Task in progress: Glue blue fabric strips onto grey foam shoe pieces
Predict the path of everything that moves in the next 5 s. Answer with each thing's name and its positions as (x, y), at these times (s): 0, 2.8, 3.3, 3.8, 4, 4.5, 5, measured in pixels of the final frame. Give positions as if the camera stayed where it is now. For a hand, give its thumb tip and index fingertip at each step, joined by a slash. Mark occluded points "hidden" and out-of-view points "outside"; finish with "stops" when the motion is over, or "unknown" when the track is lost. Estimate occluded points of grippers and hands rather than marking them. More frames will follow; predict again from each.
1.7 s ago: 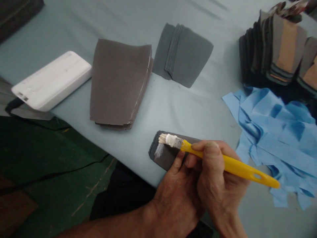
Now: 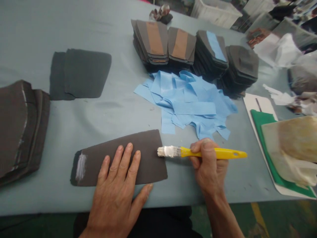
yellow-handled glue brush: (201, 153) (179, 121) (187, 114) (256, 57) (263, 49) hidden hidden
blue fabric strip: (168, 119) (168, 119) (172, 118) (196, 86) (189, 88) (127, 152) (121, 167)
right hand: (204, 138)/(192, 153) (169, 123)/(169, 125) (176, 119)/(174, 122) (211, 69)/(239, 62) (206, 64)/(241, 59) unknown

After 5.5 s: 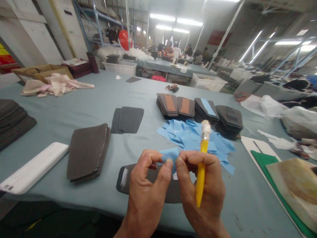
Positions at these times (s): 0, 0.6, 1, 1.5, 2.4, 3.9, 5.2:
yellow-handled glue brush: (202, 163) (179, 160) (159, 172) (147, 170) (143, 170) (141, 170) (140, 170)
blue fabric strip: (170, 157) (161, 165) (142, 181) (138, 179) (137, 177) (139, 178) (143, 181)
left hand: (167, 160)/(169, 167) (159, 166)/(154, 176) (135, 180)/(136, 191) (127, 210)/(131, 202) (128, 206)/(132, 198) (125, 199)/(129, 191) (124, 182)/(130, 175)
right hand: (180, 158)/(186, 165) (160, 167)/(169, 167) (145, 178)/(149, 182) (138, 177)/(139, 178) (135, 176)/(135, 175) (135, 176)/(132, 177) (134, 175)/(130, 176)

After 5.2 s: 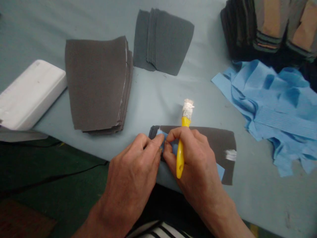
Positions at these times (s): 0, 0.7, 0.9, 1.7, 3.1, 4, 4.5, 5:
yellow-handled glue brush: (183, 138) (248, 145) (268, 149) (258, 144) (303, 151) (278, 136) (265, 160) (259, 162)
blue fabric strip: (188, 157) (206, 152) (211, 152) (207, 148) (211, 153) (211, 154) stops
left hand: (156, 147)/(163, 137) (160, 148)/(160, 133) (155, 145)/(160, 131) (156, 145)/(160, 131) (157, 144)/(157, 131) (156, 143)/(155, 129) (139, 149)/(135, 133) (145, 151)/(146, 134)
right hand: (172, 142)/(167, 144) (223, 148)/(228, 151) (242, 151)/(246, 154) (237, 145)/(236, 148) (256, 146)/(258, 151) (250, 135)/(242, 135) (240, 162)/(235, 152) (230, 162)/(229, 152)

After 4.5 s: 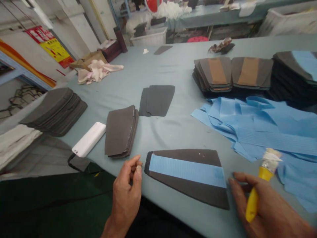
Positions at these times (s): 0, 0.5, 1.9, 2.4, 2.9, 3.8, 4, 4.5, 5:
yellow-handled glue brush: (261, 185) (252, 186) hidden hidden (289, 193) (287, 170) (306, 160) (288, 146) (263, 176)
dark grey piece with red-brown leather side: (161, 100) (161, 100) (161, 100) (162, 105) (169, 121) (201, 144) (198, 142) (190, 136) (187, 164)
left hand: (138, 168)/(139, 158) (143, 170)/(146, 159) (166, 111)/(162, 104) (166, 109)/(162, 104) (159, 95)/(163, 102) (166, 126)/(169, 127) (157, 123)/(166, 124) (165, 132)/(163, 128) (153, 158)/(163, 157)
right hand: (231, 186)/(235, 178) (220, 186)/(228, 178) unknown

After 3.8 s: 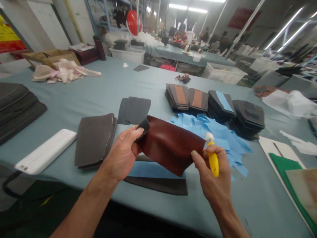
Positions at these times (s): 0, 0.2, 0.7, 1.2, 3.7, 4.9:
yellow-handled glue brush: (212, 155) (217, 148) (212, 142) (205, 163) hidden (168, 160)
dark grey piece with red-brown leather side: (171, 145) (169, 144) (164, 140) (161, 165) (166, 178) (166, 178)
left hand: (148, 131)/(150, 132) (139, 129)/(146, 131) (146, 137)/(143, 135) (133, 162)/(142, 160) (140, 185)/(141, 155) (154, 191)/(158, 179)
right hand: (193, 151)/(206, 153) (194, 147)/(208, 147) (193, 145)/(202, 140) (191, 168)/(196, 166) unknown

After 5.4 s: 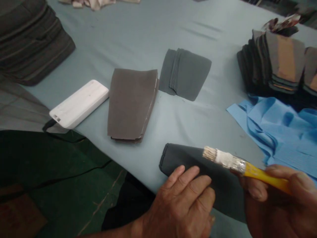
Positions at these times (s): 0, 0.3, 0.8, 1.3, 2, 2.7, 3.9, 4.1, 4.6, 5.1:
yellow-handled glue brush: (245, 167) (234, 156) (211, 134) (187, 134) (182, 128) (184, 124) (181, 49) (177, 44) (183, 38) (181, 56)
left hand: (215, 210)/(216, 188) (190, 193)/(203, 185) (124, 119)/(135, 111) (128, 119)/(137, 115) (127, 119)/(136, 115) (125, 119)/(136, 114) (124, 124)/(135, 115) (124, 124)/(135, 115) (124, 122)/(134, 114) (125, 121)/(136, 114)

